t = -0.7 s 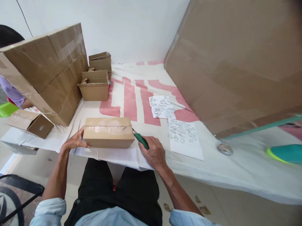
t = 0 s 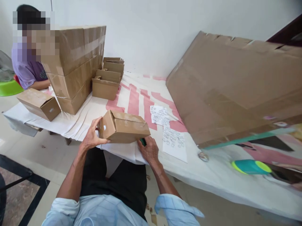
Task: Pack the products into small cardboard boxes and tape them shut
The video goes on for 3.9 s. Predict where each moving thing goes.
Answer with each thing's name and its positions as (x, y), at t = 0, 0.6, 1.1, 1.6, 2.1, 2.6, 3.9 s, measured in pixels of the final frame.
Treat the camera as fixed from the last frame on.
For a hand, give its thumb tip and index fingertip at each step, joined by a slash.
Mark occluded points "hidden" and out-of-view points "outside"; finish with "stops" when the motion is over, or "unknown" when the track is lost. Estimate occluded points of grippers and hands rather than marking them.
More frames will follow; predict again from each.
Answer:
small cardboard box: (124, 127) (118, 128) (113, 128) (112, 130) (111, 131) (111, 131) (113, 125)
left hand: (110, 142)/(103, 117) (112, 144)/(104, 123) (117, 144)/(109, 127) (119, 145)/(112, 127) (120, 145)/(111, 126) (120, 144)/(110, 126) (103, 135)/(95, 118)
right hand: (139, 139)/(140, 140) (150, 129)/(147, 126) (118, 128)/(113, 128) (114, 127)/(113, 129) (115, 126)/(114, 129) (114, 126)/(113, 128) (188, 116)/(185, 118)

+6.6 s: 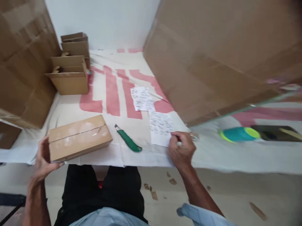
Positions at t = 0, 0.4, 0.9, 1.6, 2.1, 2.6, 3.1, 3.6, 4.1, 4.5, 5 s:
small cardboard box: hidden (81, 140) (83, 142) (85, 148) (83, 151) (82, 145) (81, 146) (82, 152) (86, 146) (85, 144) (90, 147)
green utility knife: (128, 139) (128, 139) (125, 140) (100, 142) (80, 139) (108, 126) (129, 130) (76, 142) (105, 131) (138, 129) (118, 135)
right hand: (172, 136)/(168, 135) (133, 138)/(131, 136) (125, 145)/(126, 141) (99, 143)/(97, 142) (77, 141)/(83, 140) (102, 129)/(110, 128) (127, 131)/(125, 131) (76, 142)/(80, 139) (103, 130)/(110, 127) (135, 129)/(130, 130) (117, 135)/(117, 136)

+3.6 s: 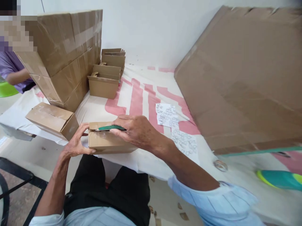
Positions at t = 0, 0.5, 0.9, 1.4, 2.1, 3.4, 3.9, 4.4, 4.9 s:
small cardboard box: (109, 139) (114, 136) (113, 135) (117, 138) stops
green utility knife: (112, 128) (138, 126) (169, 131) (148, 131) (145, 129) (138, 128) (128, 128) (152, 124) (156, 149)
right hand: (111, 128)/(112, 128) (137, 125)/(141, 125) (168, 130)/(161, 132) (150, 131)/(147, 133) (147, 129)/(152, 132) (137, 129)/(134, 135) (126, 128)/(125, 133) (147, 124)/(147, 126) (141, 134)/(137, 129)

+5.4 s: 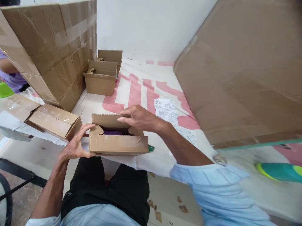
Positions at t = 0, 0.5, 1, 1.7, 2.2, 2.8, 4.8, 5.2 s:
small cardboard box: (117, 136) (117, 139) (116, 135) (116, 136) (115, 136) (111, 130) (111, 132) (111, 141)
left hand: (95, 154)/(95, 126) (93, 154)/(94, 127) (94, 152)/(93, 124) (95, 151)/(92, 121) (94, 150)/(93, 124) (92, 141)/(92, 122) (93, 143)/(92, 121) (94, 149)/(91, 127)
right hand: (118, 119)/(129, 122) (116, 119)/(119, 122) (149, 121)/(140, 121) (140, 139)/(135, 140) (140, 135)/(137, 140) (171, 120)/(158, 124) (192, 181)/(184, 178) (128, 145)/(126, 133)

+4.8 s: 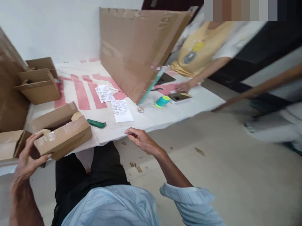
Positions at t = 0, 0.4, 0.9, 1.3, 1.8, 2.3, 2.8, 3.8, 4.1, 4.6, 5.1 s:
small cardboard box: (61, 133) (62, 139) (63, 144) (62, 144) (63, 144) (63, 144) (65, 144) (62, 147) (59, 148) stops
purple soft packet: (75, 134) (75, 134) (75, 134) (75, 134) (75, 134) (75, 135) (77, 134) (71, 116) (69, 118) (48, 105) (53, 104)
left hand: (52, 151)/(43, 133) (53, 155)/(45, 138) (52, 161)/(46, 139) (52, 161)/(44, 140) (54, 160)/(45, 140) (55, 160)/(45, 140) (56, 160)/(47, 139) (49, 149)/(38, 133) unknown
right hand: (128, 135)/(126, 137) (77, 135)/(72, 127) (86, 152)/(83, 153) (71, 138)/(75, 142) (74, 138)/(73, 136) (73, 137)/(72, 136) (77, 140)/(76, 135) (67, 110)/(62, 113) (61, 107)/(55, 109) (37, 107)/(37, 95) (55, 104)/(51, 105)

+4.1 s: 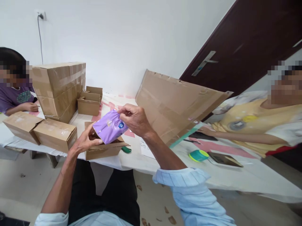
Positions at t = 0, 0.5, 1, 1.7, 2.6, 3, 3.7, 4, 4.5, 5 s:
small cardboard box: (105, 144) (105, 144) (105, 144) (105, 144) (105, 144) (107, 138) (109, 142) (109, 142) (108, 140) (105, 136)
purple soft packet: (110, 127) (105, 111) (101, 113) (112, 90) (124, 101) (119, 115) (103, 111) (97, 110) (95, 108) (98, 106)
right hand: (122, 116)/(117, 116) (120, 111)/(114, 105) (108, 113)/(103, 113) (123, 98)/(116, 88) (127, 108)/(129, 103) (121, 120)/(125, 117) unknown

